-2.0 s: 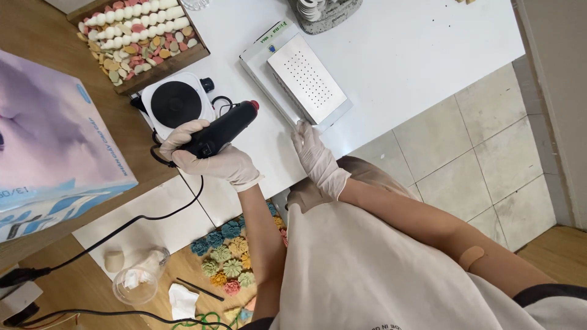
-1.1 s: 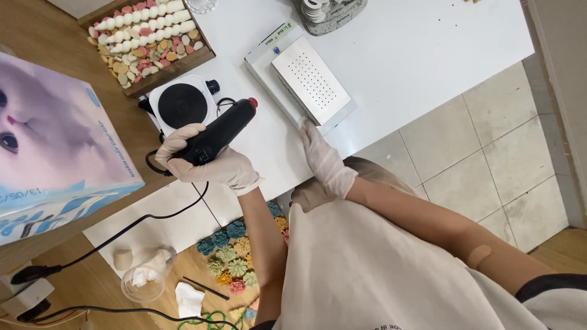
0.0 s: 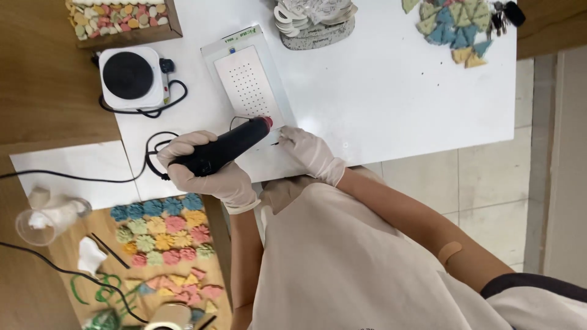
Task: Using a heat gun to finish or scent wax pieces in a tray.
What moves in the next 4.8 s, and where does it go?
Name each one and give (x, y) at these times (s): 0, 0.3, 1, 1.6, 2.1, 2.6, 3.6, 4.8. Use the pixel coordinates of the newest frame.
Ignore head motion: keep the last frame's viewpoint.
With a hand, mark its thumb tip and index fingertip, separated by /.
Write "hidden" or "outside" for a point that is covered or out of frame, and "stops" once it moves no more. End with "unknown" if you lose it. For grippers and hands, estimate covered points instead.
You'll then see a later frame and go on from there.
black heat gun with red nozzle: (223, 149) (323, 154) (339, 148) (334, 144) (329, 138) (331, 141) (337, 140) (310, 115)
crumpled white tissue: (283, 136) (288, 141) (298, 151) (298, 147) (299, 150) (301, 110) (284, 75) hidden
left hand: (169, 165)/(190, 148) (326, 163)/(320, 157) (377, 169)/(375, 162) (379, 169)/(369, 156) (372, 163)/(363, 152) (382, 166)/(367, 154) (395, 170)/(381, 163) (321, 121)/(319, 116)
right hand: (284, 145)/(281, 135) (298, 140)/(305, 134) (298, 154)/(290, 155) (299, 147)/(301, 141) (328, 131)/(336, 138) (304, 120)/(300, 119) (288, 86)/(281, 80) (304, 141)/(301, 126)

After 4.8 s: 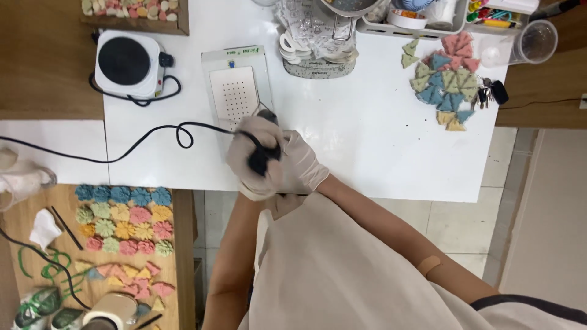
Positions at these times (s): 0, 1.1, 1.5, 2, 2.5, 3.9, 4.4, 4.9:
black heat gun with red nozzle: (262, 139) (165, 1) (168, 5) (169, 6) (159, 8) (219, 4) outside (197, 1)
crumpled white tissue: hidden (255, 55) (253, 57) (249, 60) (256, 52) (278, 41) (270, 40) (265, 43)
left hand: (272, 147)/(271, 141) outside outside outside outside outside outside outside
right hand: (274, 155)/(275, 140) (259, 60)/(255, 57) (255, 61)/(257, 60) (251, 69)/(249, 62) (259, 59)/(252, 52) (274, 41)/(282, 41) (262, 41)/(275, 42) (259, 44)/(269, 47)

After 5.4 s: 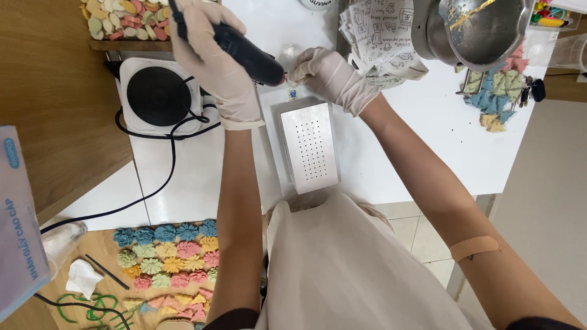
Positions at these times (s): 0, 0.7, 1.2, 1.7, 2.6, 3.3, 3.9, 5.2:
black heat gun with red nozzle: (242, 51) (196, 69) (184, 73) (183, 81) (198, 80) (196, 94) (186, 96) (198, 99)
crumpled white tissue: (294, 75) (266, 73) (259, 67) (261, 77) (298, 43) (242, 60) (250, 61) (300, 45)
left hand: (196, 14)/(226, 29) (134, 47)/(158, 45) (117, 61)/(143, 51) (113, 69)/(142, 61) (158, 75)/(173, 68) (160, 95)/(173, 88) (137, 102)/(158, 95) (143, 105)/(165, 94)
right hand: (296, 80)/(290, 75) (266, 85)/(259, 82) (257, 77)/(249, 70) (259, 89)/(250, 84) (300, 50)/(300, 26) (250, 72)/(239, 68) (253, 77)/(250, 74) (308, 48)/(306, 44)

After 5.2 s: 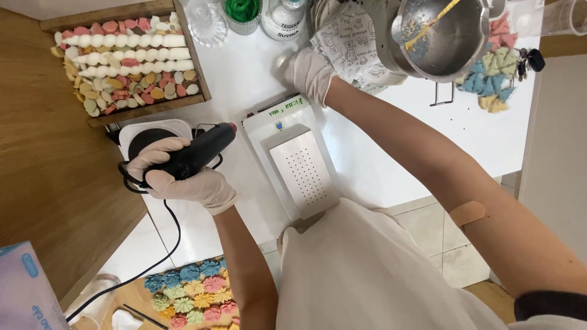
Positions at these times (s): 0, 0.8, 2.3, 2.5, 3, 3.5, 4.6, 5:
black heat gun with red nozzle: (194, 155) (234, 266) (347, 254) (338, 255) (343, 250) (353, 254) (364, 266) (357, 276)
crumpled white tissue: (285, 66) (330, 156) (437, 167) (424, 172) (397, 171) (379, 188) (326, 123) (338, 195)
left hand: (146, 175)/(164, 156) (164, 323)/(186, 282) (329, 294)/(319, 269) (318, 289)/(315, 268) (334, 263)/(327, 254) (347, 267)/(340, 261) (357, 281)/(355, 278) (353, 294)/(348, 288)
right hand: (294, 67)/(290, 63) (333, 164)/(324, 154) (444, 169)/(434, 159) (433, 166)/(422, 164) (404, 168)/(391, 167) (381, 184)/(367, 183) (322, 127)/(320, 126) (339, 192)/(335, 192)

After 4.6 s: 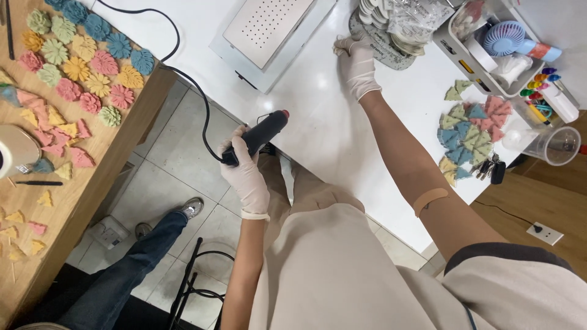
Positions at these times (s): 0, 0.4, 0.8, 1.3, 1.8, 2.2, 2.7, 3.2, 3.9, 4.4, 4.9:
black heat gun with red nozzle: (257, 137) (242, 136) (237, 135) (233, 141) (246, 141) (251, 144) (281, 141) (295, 131) (293, 122) (294, 115) (299, 117)
crumpled white tissue: (342, 46) (289, 117) (311, 61) (330, 53) (288, 116) (287, 144) (384, 144) (392, 172) (386, 196) (392, 192) (394, 188)
left hand: (237, 137)/(237, 141) (221, 141)/(222, 139) (216, 141)/(220, 136) (210, 146)/(213, 141) (224, 139)/(225, 142) (223, 139)/(225, 139) (260, 128)/(261, 129) (282, 125)/(281, 123) (280, 117)/(281, 111) (280, 105)/(280, 101) (291, 108)/(290, 103)
right hand: (337, 46)/(336, 43) (292, 115)/(290, 112) (306, 62)/(310, 60) (330, 50)/(332, 53) (291, 126)/(285, 126) (287, 149)/(286, 151) (383, 148)/(382, 139) (390, 176)/(397, 166) (383, 199)/(392, 191) (388, 196)/(398, 189) (391, 193)/(400, 183)

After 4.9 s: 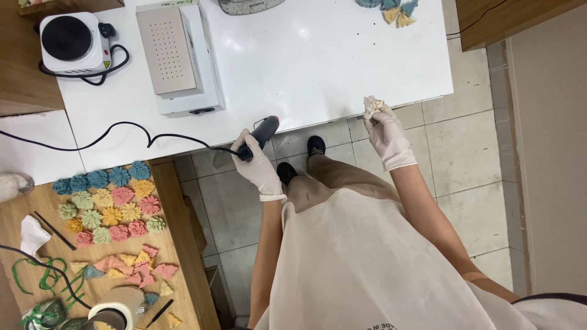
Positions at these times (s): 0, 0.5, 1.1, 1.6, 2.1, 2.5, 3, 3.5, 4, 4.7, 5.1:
black heat gun with red nozzle: (260, 137) (260, 133) (265, 132) (272, 132) (283, 132) (285, 134) (245, 134) (270, 128) (232, 120) (236, 114) (248, 114)
left hand: (248, 137)/(246, 135) (249, 135)/(244, 133) (255, 132)/(251, 130) (261, 131)/(258, 129) (275, 132)/(271, 128) (275, 133)/(271, 129) (232, 133)/(231, 134) (257, 128)/(255, 127) (216, 119)/(215, 118) (219, 113)/(218, 111) (230, 112)/(230, 111)

